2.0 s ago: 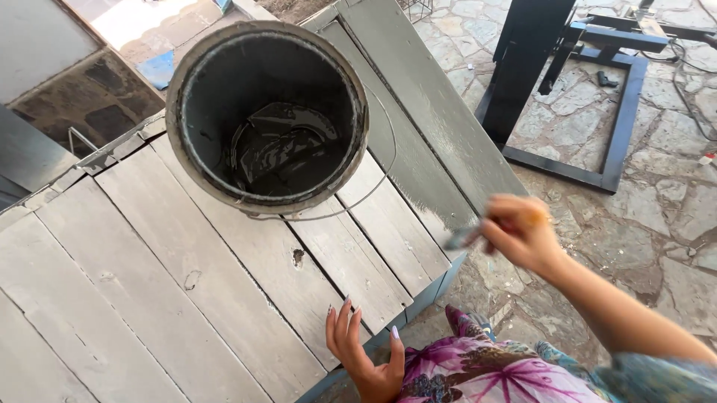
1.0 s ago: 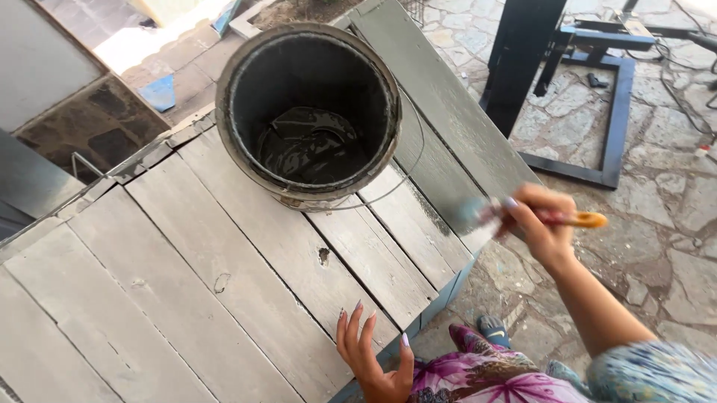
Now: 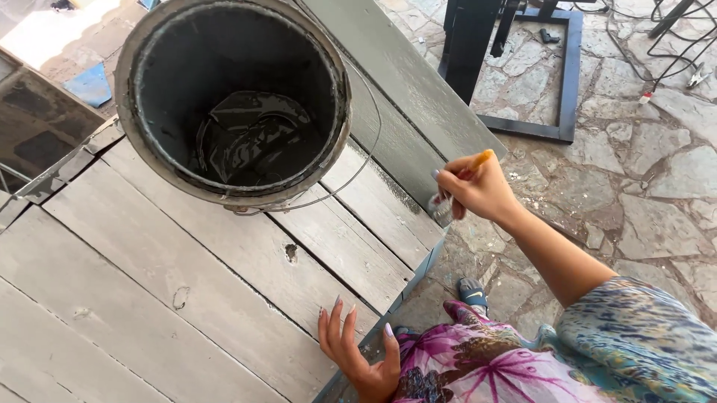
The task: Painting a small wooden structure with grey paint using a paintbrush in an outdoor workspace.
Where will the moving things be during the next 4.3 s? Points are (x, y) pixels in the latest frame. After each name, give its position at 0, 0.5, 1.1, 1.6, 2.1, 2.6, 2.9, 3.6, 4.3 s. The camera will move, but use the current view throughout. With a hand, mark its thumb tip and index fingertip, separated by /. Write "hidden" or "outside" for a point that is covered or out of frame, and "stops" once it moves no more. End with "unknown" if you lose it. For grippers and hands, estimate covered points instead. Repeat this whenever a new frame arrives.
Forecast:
paintbrush with red and orange handle: (457, 186) (481, 196) (489, 198) (499, 192) (519, 211) (418, 104) outside (503, 234) (544, 135)
left hand: (386, 330)/(355, 312) (375, 334)/(344, 318) (378, 327)/(347, 309) (370, 336)/(338, 320) (376, 319)/(347, 303) (381, 314)/(350, 298) (373, 313)/(339, 306) (444, 267)/(414, 259) (419, 306)/(390, 300)
right hand: (440, 179)/(442, 199) (457, 187)/(453, 208) (482, 188)/(477, 206) (494, 184)/(487, 206) (510, 203)/(505, 227) (397, 92)/(407, 101) outside/(314, 20) (499, 240)/(503, 251) (591, 147)/(565, 161)

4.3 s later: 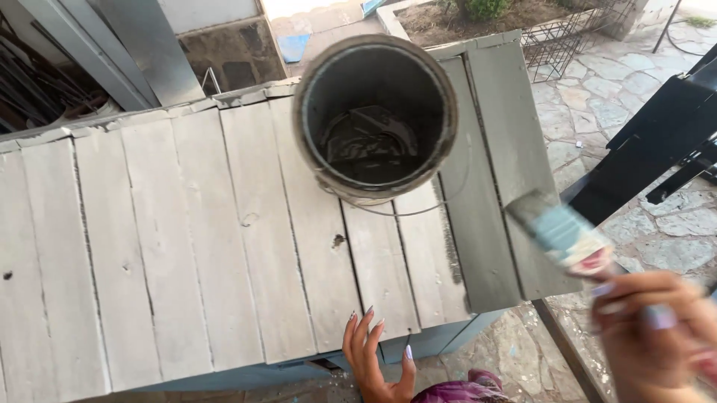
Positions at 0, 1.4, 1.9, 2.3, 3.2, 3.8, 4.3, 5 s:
paintbrush with red and orange handle: (611, 275) (449, 92) (433, 137) (445, 127) (596, 261) (464, 320) (485, 338) (472, 300)
left hand: (404, 348)/(384, 324) (331, 369)/(313, 337) (352, 366)/(338, 333) (357, 366)/(340, 333) (384, 372)/(372, 336) (398, 359)/(386, 324) (406, 359)/(396, 323) (378, 361)/(369, 324)
right hand: (651, 315)/(620, 313) (553, 26)/(497, 68) (498, 85)/(456, 126) (525, 71)/(482, 105) (631, 324)/(606, 286) (476, 354)/(460, 339) (515, 372)/(487, 358) (473, 282)/(480, 317)

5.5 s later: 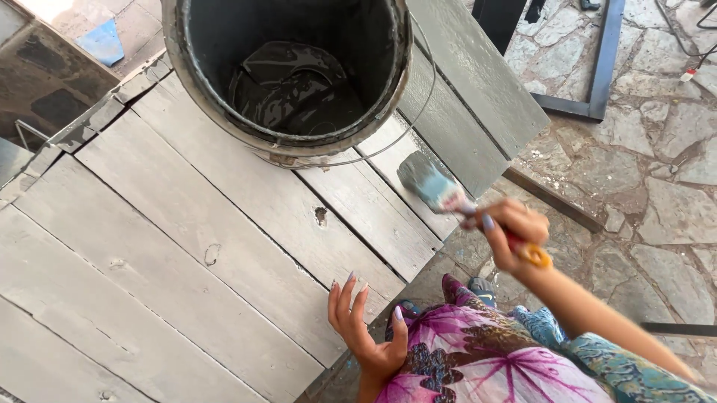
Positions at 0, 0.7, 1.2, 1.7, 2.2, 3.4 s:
paintbrush with red and orange handle: (470, 212) (561, 223) (530, 220) (500, 244) (512, 226) (551, 180)
left hand: (395, 314)/(367, 291) (440, 304)/(423, 274) (460, 307)/(450, 277) (462, 306)/(452, 275) (465, 304)/(456, 275) (461, 299)/(451, 270)
right hand: (487, 216)/(473, 229) (597, 236)/(585, 238) (565, 234)/(543, 227) (534, 248)/(518, 248) (540, 235)/(530, 235) (567, 194)/(563, 191)

